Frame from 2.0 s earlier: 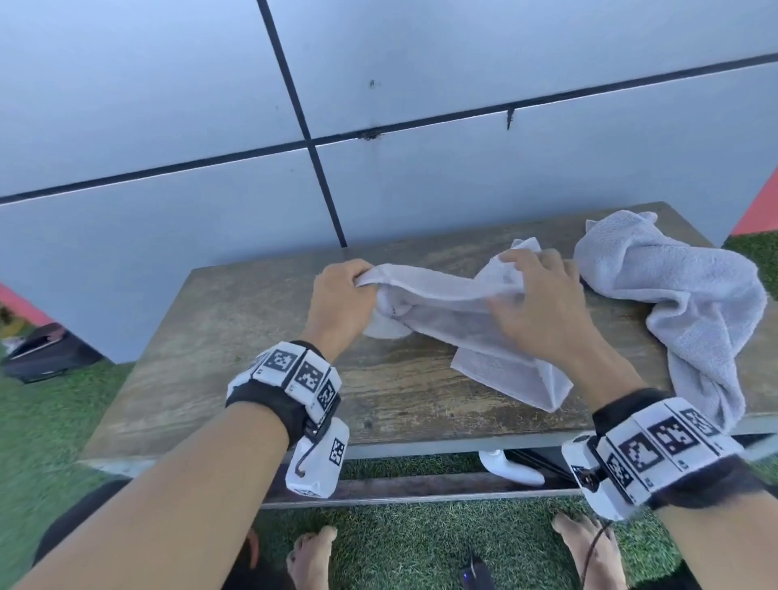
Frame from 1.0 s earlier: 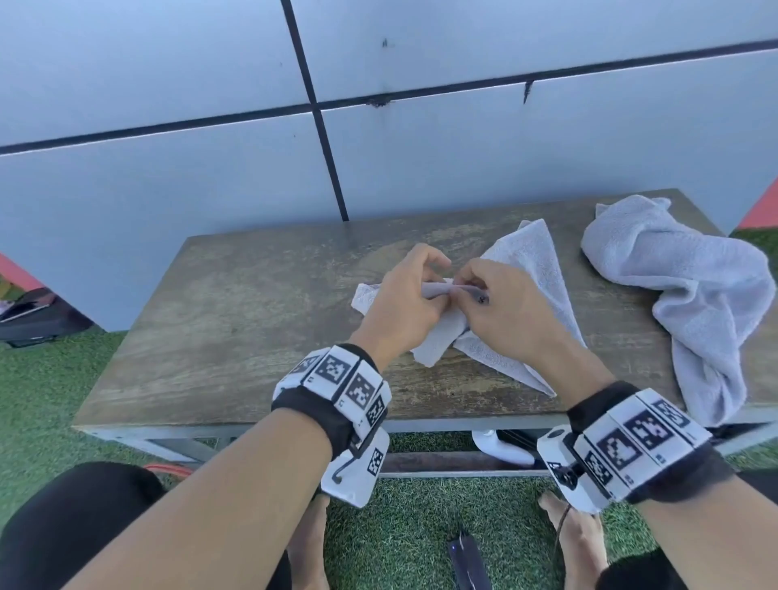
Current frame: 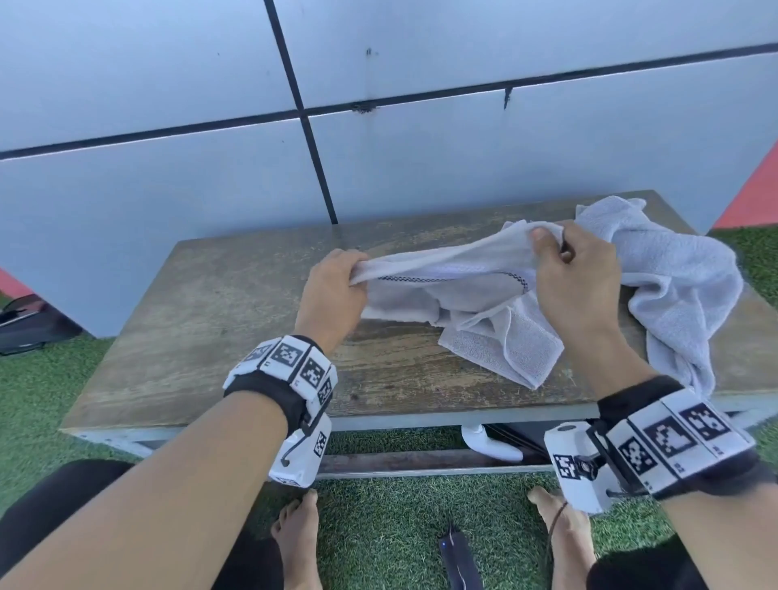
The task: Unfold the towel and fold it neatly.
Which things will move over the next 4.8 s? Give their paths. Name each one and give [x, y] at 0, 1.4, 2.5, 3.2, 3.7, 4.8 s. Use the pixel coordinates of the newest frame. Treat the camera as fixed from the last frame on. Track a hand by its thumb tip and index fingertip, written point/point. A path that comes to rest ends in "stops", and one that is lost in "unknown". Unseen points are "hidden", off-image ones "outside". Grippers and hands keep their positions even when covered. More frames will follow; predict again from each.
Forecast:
light grey towel with checkered stripe: [474, 298] [417, 363] [351, 123] [349, 158] [340, 218] [354, 355]
left hand: [359, 277]/[373, 272] [396, 354]/[405, 358] [268, 79]/[274, 81] [241, 144]/[256, 144] [232, 232]/[231, 245] [235, 298]/[227, 308]
right hand: [542, 228]/[539, 254] [455, 330]/[470, 342] [419, 46]/[417, 51] [433, 108]/[433, 125] [463, 204]/[458, 214] [456, 264]/[454, 286]

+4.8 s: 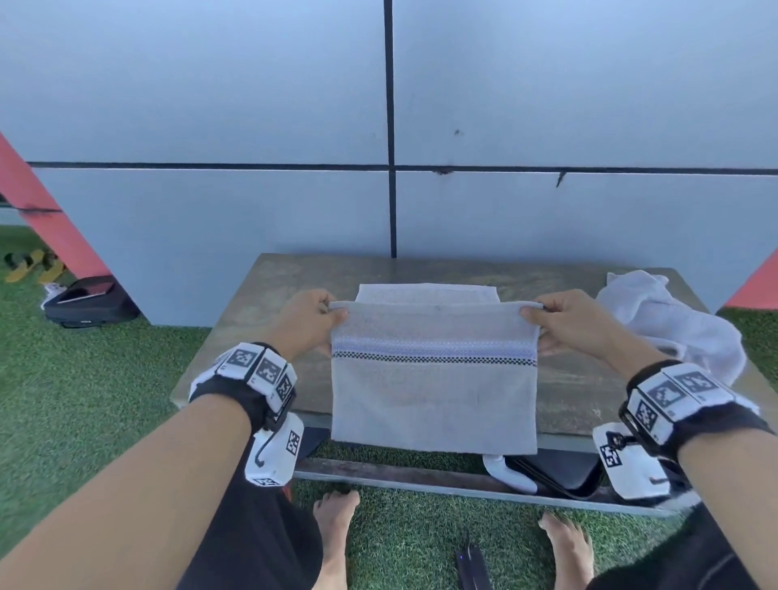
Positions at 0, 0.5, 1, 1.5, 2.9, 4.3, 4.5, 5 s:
light grey towel with checkered stripe: [434, 371] [432, 347] [431, 353] [433, 351] [450, 259] [423, 371] [422, 375] [427, 388]
left hand: [346, 313]/[337, 319] [359, 269]/[354, 275] [369, 283]/[365, 286] [373, 293]/[369, 288] [348, 194]/[349, 196] [337, 332]/[344, 336] [338, 338]/[346, 342] [351, 357]/[346, 354]
right hand: [523, 312]/[519, 328] [492, 275]/[504, 286] [484, 285]/[489, 287] [487, 291]/[487, 292] [563, 186]/[566, 193] [499, 329]/[494, 330] [494, 336]/[494, 343] [497, 352]/[507, 358]

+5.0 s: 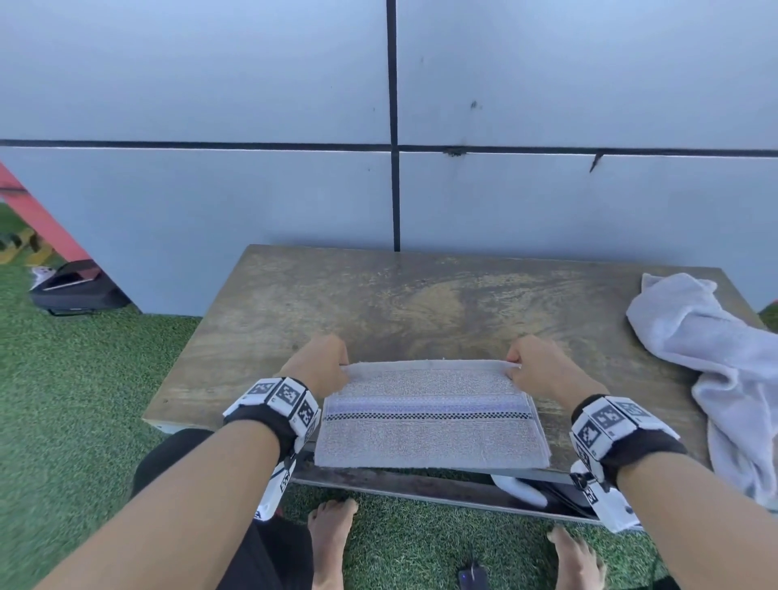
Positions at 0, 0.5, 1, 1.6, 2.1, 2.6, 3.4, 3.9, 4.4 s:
light grey towel with checkered stripe: [430, 414] [440, 351] [435, 363] stops
left hand: [345, 374]/[339, 373] [341, 321]/[343, 324] [345, 393]/[331, 395] [341, 377]/[325, 388] [337, 393]/[331, 402] [419, 354]/[418, 324] [417, 356]/[405, 325] [404, 356]/[391, 324] [382, 358]/[365, 328]
right hand: [513, 371]/[524, 380] [553, 315]/[546, 315] [560, 404]/[563, 413] [552, 378]/[566, 390] [545, 403]/[562, 414] [428, 355]/[428, 326] [430, 359]/[445, 324] [453, 360]/[471, 327] [480, 361]/[499, 330]

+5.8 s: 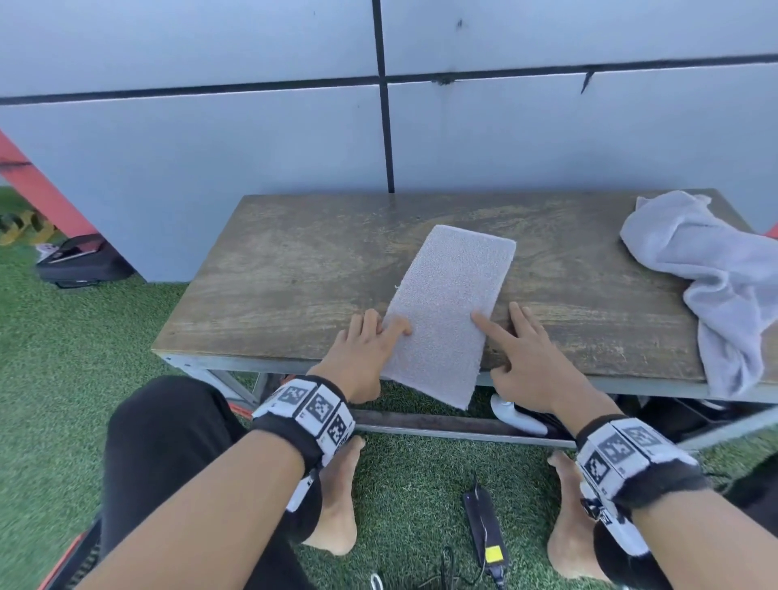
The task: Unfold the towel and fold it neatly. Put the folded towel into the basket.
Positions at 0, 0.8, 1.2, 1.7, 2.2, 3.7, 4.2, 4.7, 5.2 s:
light grey towel with checkered stripe: [447, 313] [449, 312] [445, 328] [443, 325] [442, 331] [434, 322] [435, 319] [436, 311] [83, 305]
left hand: [363, 374]/[406, 333] [423, 320]/[426, 328] [420, 305]/[400, 327] [406, 297]/[402, 328] [407, 309]/[399, 335] [413, 317]/[397, 286] [402, 314]/[371, 305] [397, 306]/[391, 298] outside
right hand: [497, 367]/[475, 310] [479, 313]/[509, 338] [474, 308]/[499, 327] [470, 297]/[490, 318] [476, 305]/[494, 324] [448, 305]/[454, 275] [464, 309]/[485, 288] [453, 319]/[451, 323] [58, 284]/[85, 255]

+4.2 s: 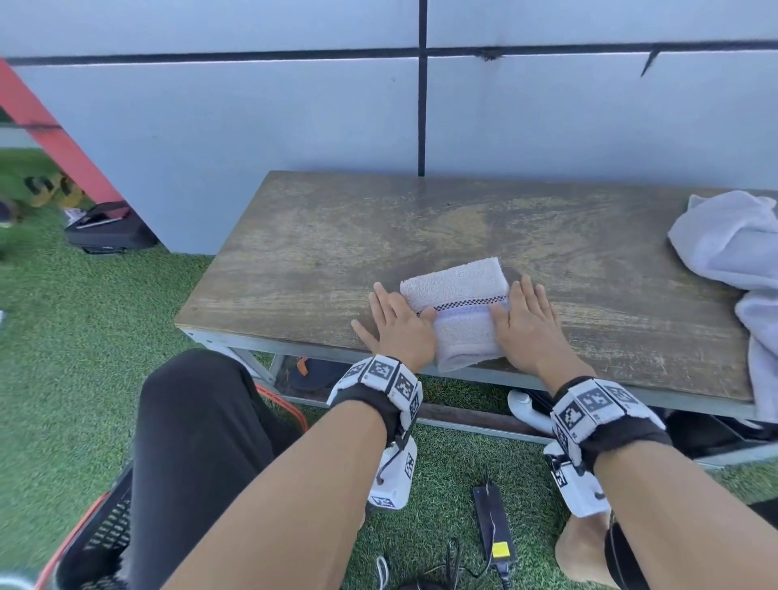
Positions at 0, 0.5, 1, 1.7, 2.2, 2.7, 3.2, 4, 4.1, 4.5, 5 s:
light grey towel with checkered stripe: [459, 311] [464, 305] [111, 277] [207, 504] [236, 469] [247, 476] [247, 476] hidden hidden hidden hidden
light grey towel with checkered stripe: [738, 262] [738, 262] hidden hidden hidden hidden hidden outside outside outside [774, 250]
left hand: [428, 306]/[395, 293] [426, 299]/[420, 289] outside/[6, 292] [163, 522]/[168, 509] [212, 486]/[210, 475] [159, 447]/[168, 443] [166, 248]/[176, 258] [655, 284]/[642, 285] [673, 293]/[664, 293] [692, 307]/[710, 258] [694, 189]/[649, 215]
right hand: [494, 305]/[516, 284] [483, 316]/[481, 320] [88, 257]/[114, 228] [194, 484]/[197, 479] [230, 453]/[236, 439] [143, 414]/[161, 404] [147, 210]/[161, 215] [723, 300]/outside [732, 319]/outside [743, 243]/[716, 267] [761, 127]/[757, 123]

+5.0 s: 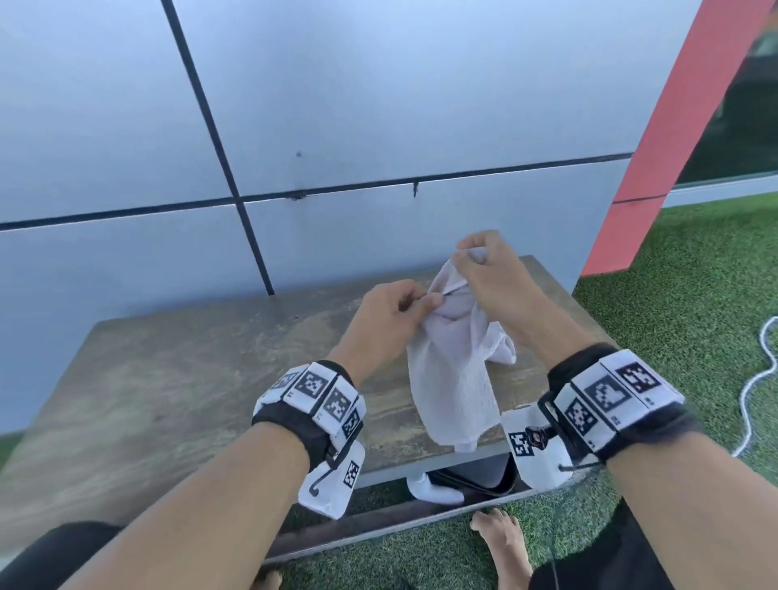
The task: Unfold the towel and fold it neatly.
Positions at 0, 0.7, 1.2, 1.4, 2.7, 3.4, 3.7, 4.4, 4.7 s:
light grey towel with checkered stripe: [456, 353] [364, 351] [311, 340] [308, 339] [322, 361] [310, 383] [320, 384] [300, 386] [308, 333]
left hand: [437, 294]/[419, 316] [348, 262]/[302, 274] [255, 220]/[238, 256] [256, 251]/[239, 227] [256, 284]/[244, 283] [319, 333]/[303, 324] [340, 331]/[335, 325] [319, 291]/[306, 317] [274, 307]/[252, 332]
right hand: [458, 249]/[459, 243] [399, 224]/[397, 247] [332, 294]/[355, 304] [323, 279]/[337, 285] [331, 330]/[336, 326] [345, 297]/[320, 289] [346, 275]/[336, 267] [325, 312]/[314, 290] [388, 231]/[370, 237]

